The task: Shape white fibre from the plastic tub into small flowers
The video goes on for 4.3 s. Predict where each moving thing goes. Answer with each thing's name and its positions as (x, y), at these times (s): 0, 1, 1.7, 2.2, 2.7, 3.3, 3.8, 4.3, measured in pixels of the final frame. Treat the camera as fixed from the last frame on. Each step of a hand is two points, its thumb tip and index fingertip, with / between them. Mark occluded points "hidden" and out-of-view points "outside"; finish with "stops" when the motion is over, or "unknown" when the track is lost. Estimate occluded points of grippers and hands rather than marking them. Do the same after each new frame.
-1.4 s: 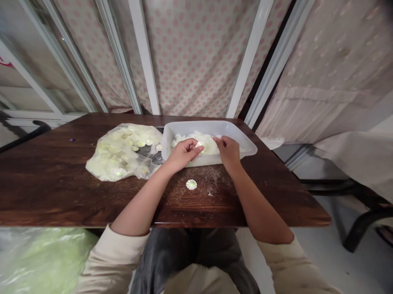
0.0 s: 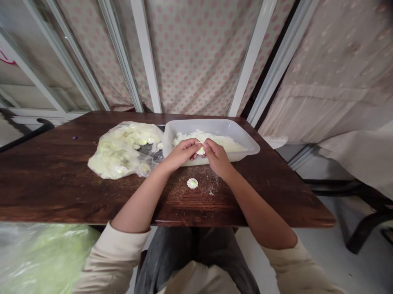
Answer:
left hand: (203, 144)/(199, 153) (202, 141)/(198, 154) (202, 141)/(197, 153) (202, 143)/(198, 151) (202, 140)/(197, 151) (201, 142)/(195, 145) (203, 143)/(197, 148) (203, 143)/(193, 147)
right hand: (203, 144)/(205, 153) (206, 142)/(204, 153) (199, 145)/(202, 150) (214, 139)/(220, 132) (198, 148)/(201, 151) (207, 140)/(208, 145) (208, 140)/(207, 142) (202, 146)/(200, 145)

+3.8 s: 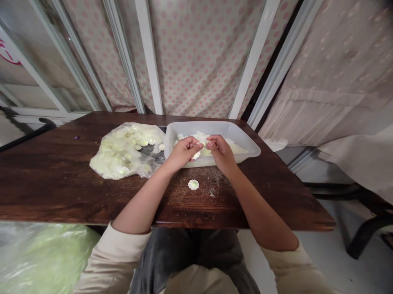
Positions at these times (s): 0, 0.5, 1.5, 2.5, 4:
stack of white fibre flowers: (196, 154) (197, 154) (198, 155) (198, 156) (202, 149)
left hand: (205, 144)/(199, 149) (205, 145)/(195, 149) (206, 147)/(202, 139) (205, 147)/(198, 151) (203, 142)/(201, 153)
right hand: (210, 142)/(208, 144) (204, 148)/(202, 146) (207, 144)/(207, 146) (207, 144)/(207, 147) (201, 150)/(202, 154)

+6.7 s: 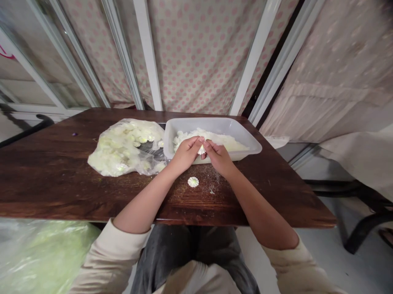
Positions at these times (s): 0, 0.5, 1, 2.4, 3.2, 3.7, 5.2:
stack of white fibre flowers: (202, 149) (206, 148) (205, 147) (199, 143) (197, 140) (201, 140) (203, 142)
left hand: (205, 138)/(204, 151) (208, 140)/(205, 151) (210, 147)/(204, 152) (203, 146)/(199, 150) (204, 141)/(198, 147) (205, 141)/(201, 144) (202, 136)/(199, 148)
right hand: (204, 143)/(203, 154) (208, 138)/(206, 155) (217, 137)/(218, 138) (194, 245)/(186, 241) (210, 133)/(210, 121) (204, 144)/(200, 140) (199, 146)/(204, 149)

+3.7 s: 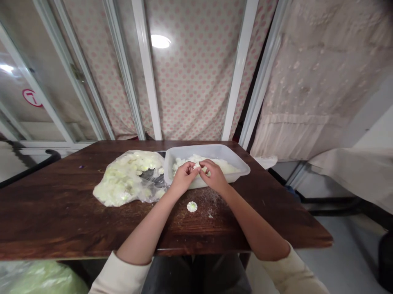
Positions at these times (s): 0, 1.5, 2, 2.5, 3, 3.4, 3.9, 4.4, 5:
stack of white fibre flowers: (197, 167) (199, 169) (200, 168) (201, 168) (202, 168) (205, 167) (204, 166) (206, 165) (203, 167)
left hand: (200, 168)/(197, 170) (197, 164)/(195, 173) (193, 162)/(192, 172) (189, 161)/(188, 171) (188, 160)/(188, 167) (188, 162)/(187, 159) (196, 166)/(196, 169) (193, 166)/(187, 163) (202, 168)/(203, 172)
right hand: (200, 170)/(196, 166) (195, 172)/(200, 174) (199, 167)/(203, 173) (201, 164)/(207, 172) (200, 165)/(207, 172) (203, 162)/(208, 170) (203, 161)/(205, 168) (206, 160)/(206, 162) (204, 162)/(205, 169)

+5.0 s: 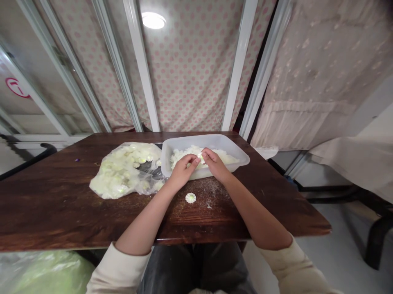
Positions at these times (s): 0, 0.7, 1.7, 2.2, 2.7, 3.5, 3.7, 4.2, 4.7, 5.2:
left hand: (200, 159)/(201, 163) (195, 154)/(192, 160) (198, 157)/(195, 160) (198, 157)/(196, 160) (196, 158)/(194, 156) (198, 159)/(191, 152) (199, 159)/(197, 157) (198, 159)/(195, 161) (197, 157)/(195, 161) (198, 159)/(197, 167)
right hand: (202, 153)/(204, 160) (205, 149)/(207, 157) (198, 158)/(203, 163) (197, 158)/(206, 162) (196, 159)/(209, 162) (198, 155)/(200, 159) (198, 157)/(203, 161) (206, 148)/(207, 154) (198, 156)/(201, 161) (199, 155)/(202, 164)

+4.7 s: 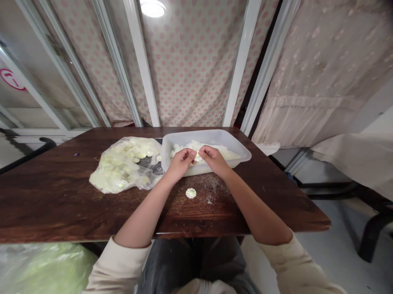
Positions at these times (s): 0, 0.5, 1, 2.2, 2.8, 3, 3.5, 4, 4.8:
left hand: (198, 152)/(196, 157) (199, 155)/(198, 162) (194, 150)/(194, 161) (192, 154)/(190, 147) (198, 152)/(194, 159) (195, 150)/(194, 157) (194, 150)/(197, 156) (201, 155)/(198, 154) (192, 153)/(187, 150)

